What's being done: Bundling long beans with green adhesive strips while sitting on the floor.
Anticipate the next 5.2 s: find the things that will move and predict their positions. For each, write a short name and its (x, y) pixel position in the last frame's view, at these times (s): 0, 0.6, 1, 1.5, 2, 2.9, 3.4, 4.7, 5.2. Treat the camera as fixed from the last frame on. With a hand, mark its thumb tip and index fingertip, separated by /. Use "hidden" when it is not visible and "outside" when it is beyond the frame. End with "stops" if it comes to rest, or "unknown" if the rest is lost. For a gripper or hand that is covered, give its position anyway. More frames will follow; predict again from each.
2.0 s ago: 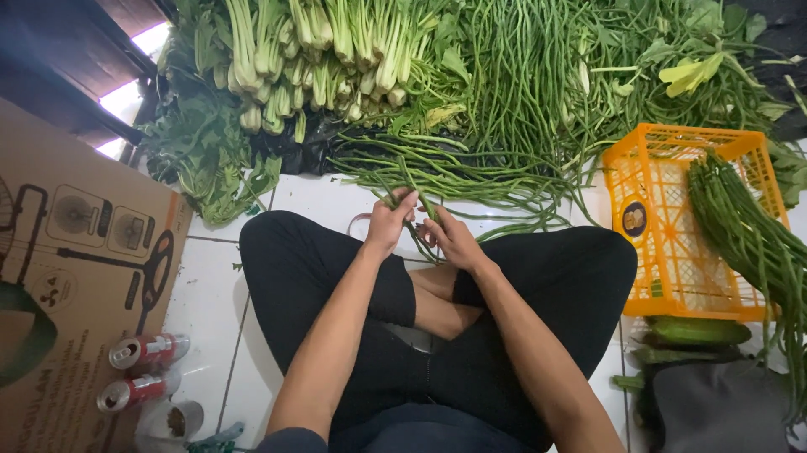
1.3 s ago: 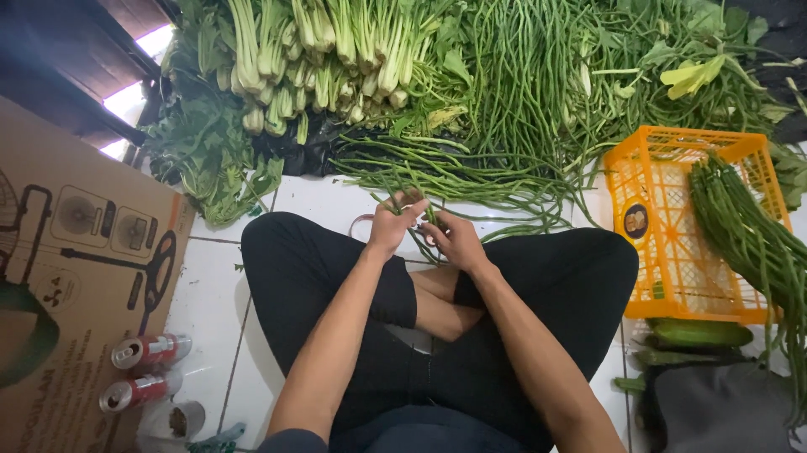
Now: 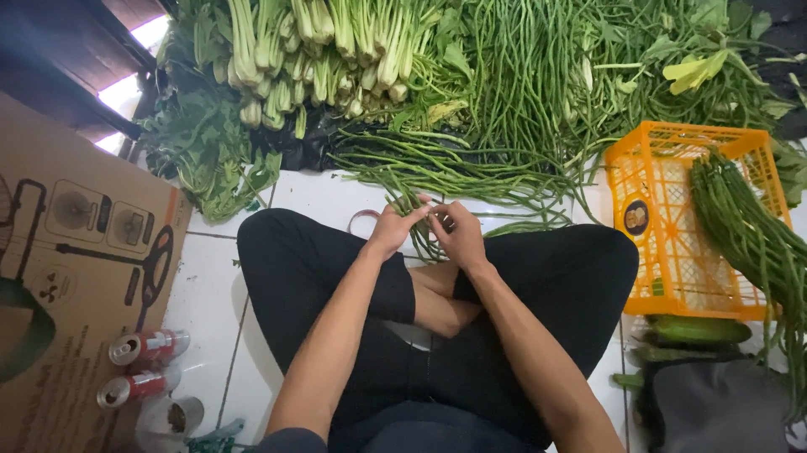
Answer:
small bunch of long beans: (424, 244) (423, 243) (423, 242) (426, 245) (426, 242) (419, 232) (453, 217) (428, 247) (429, 246)
left hand: (432, 208)/(431, 200) (423, 198)/(426, 195) (418, 194)/(426, 185) (423, 201)/(424, 202) (421, 196)/(420, 202) (407, 191)/(411, 220) (363, 181)/(373, 216) (423, 220)/(423, 229) (430, 217)/(428, 221)
right hand: (431, 218)/(433, 211) (434, 215)/(436, 210) (419, 229)/(424, 221) (427, 221)/(429, 214) (421, 226)/(425, 217) (412, 253)/(417, 238) (517, 224)/(517, 212) (402, 209)/(396, 201) (401, 207)/(398, 203)

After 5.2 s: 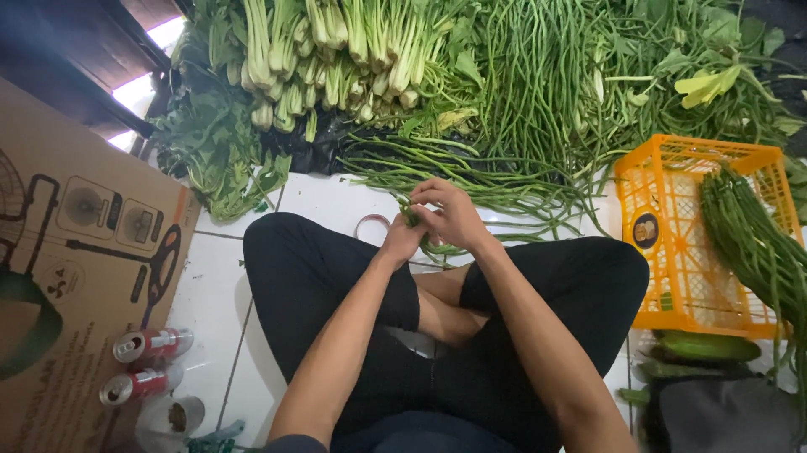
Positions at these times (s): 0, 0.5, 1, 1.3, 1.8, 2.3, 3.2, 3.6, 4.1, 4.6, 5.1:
small bunch of long beans: (439, 250) (445, 251) (441, 252) (440, 251) (445, 252) (437, 232) (519, 229) (484, 250) (503, 249) (497, 245) (494, 243)
roll of green adhesive tape: (372, 230) (372, 230) (372, 230) (372, 230) (372, 230) (372, 230) (372, 230) (372, 230) (372, 230) (372, 229) (380, 202)
left hand: (441, 222)/(438, 225) (437, 225)/(434, 229) (437, 226)/(436, 235) (436, 223)/(434, 236) (438, 227)/(437, 236) (424, 199)/(426, 224) (447, 208)/(455, 233) (439, 208)/(453, 224) (451, 219)/(442, 217) (394, 252)/(391, 215) (393, 215)/(378, 188)
right hand: (413, 211)/(410, 207) (412, 202)/(405, 196) (404, 192)/(394, 189) (406, 191)/(398, 187) (412, 205)/(407, 185) (412, 250)/(422, 229) (594, 224)/(590, 212) (492, 230)/(498, 205) (429, 244)/(432, 245) stops

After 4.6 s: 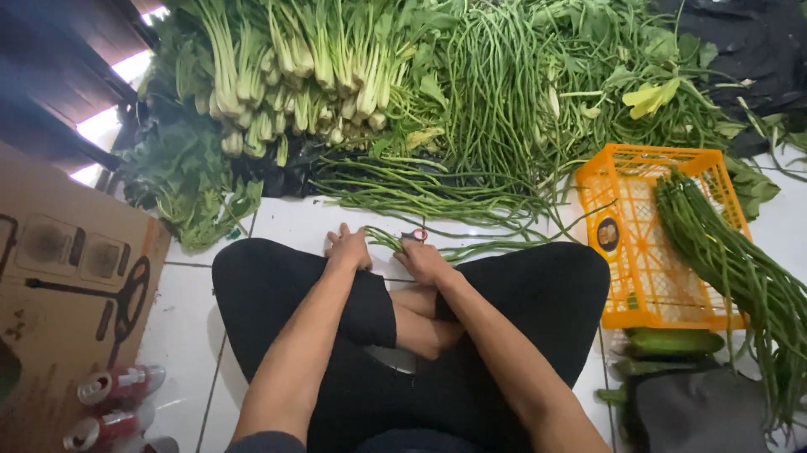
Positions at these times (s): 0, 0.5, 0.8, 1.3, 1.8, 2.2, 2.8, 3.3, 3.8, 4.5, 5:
small bunch of long beans: (460, 253) (458, 251) (460, 249) (487, 248) stops
roll of green adhesive tape: (343, 244) (347, 218) (355, 205) (404, 233) (417, 226) (417, 225) (401, 233) (401, 238) stops
left hand: (368, 267)/(363, 230) (362, 229)/(347, 204) (373, 207)/(347, 183) (419, 251)/(402, 210) (414, 251)/(401, 209) (416, 248)/(401, 208) (421, 251)/(398, 207) (417, 258)/(404, 215) (416, 255)/(406, 214) (422, 259)/(413, 218) (423, 261)/(412, 219)
right hand: (397, 256)/(405, 256) (397, 259)/(405, 255) (398, 259)/(402, 251) (408, 262)/(408, 205) (420, 255)/(428, 202) (419, 252)/(428, 201) (413, 261)/(407, 214) (409, 239)/(412, 230) stops

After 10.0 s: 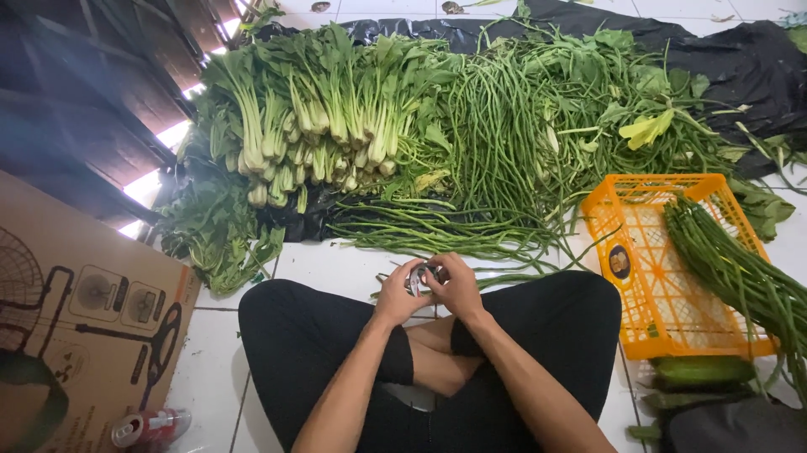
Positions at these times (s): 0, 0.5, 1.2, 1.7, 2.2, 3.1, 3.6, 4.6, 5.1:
left hand: (434, 297)/(423, 260) (440, 299)/(428, 262) (444, 300)/(428, 262) (443, 299)/(426, 263) (438, 299)/(423, 262) (443, 301)/(428, 263) (441, 303)/(428, 264) (442, 314)/(431, 274) (442, 314)/(430, 275)
right hand: (426, 273)/(429, 263) (427, 271)/(431, 263) (428, 272)/(428, 265) (426, 272)/(427, 264) (424, 274)/(427, 261) (425, 274)/(428, 263) (426, 275)/(428, 266) (439, 283)/(434, 274) (440, 286)/(438, 278)

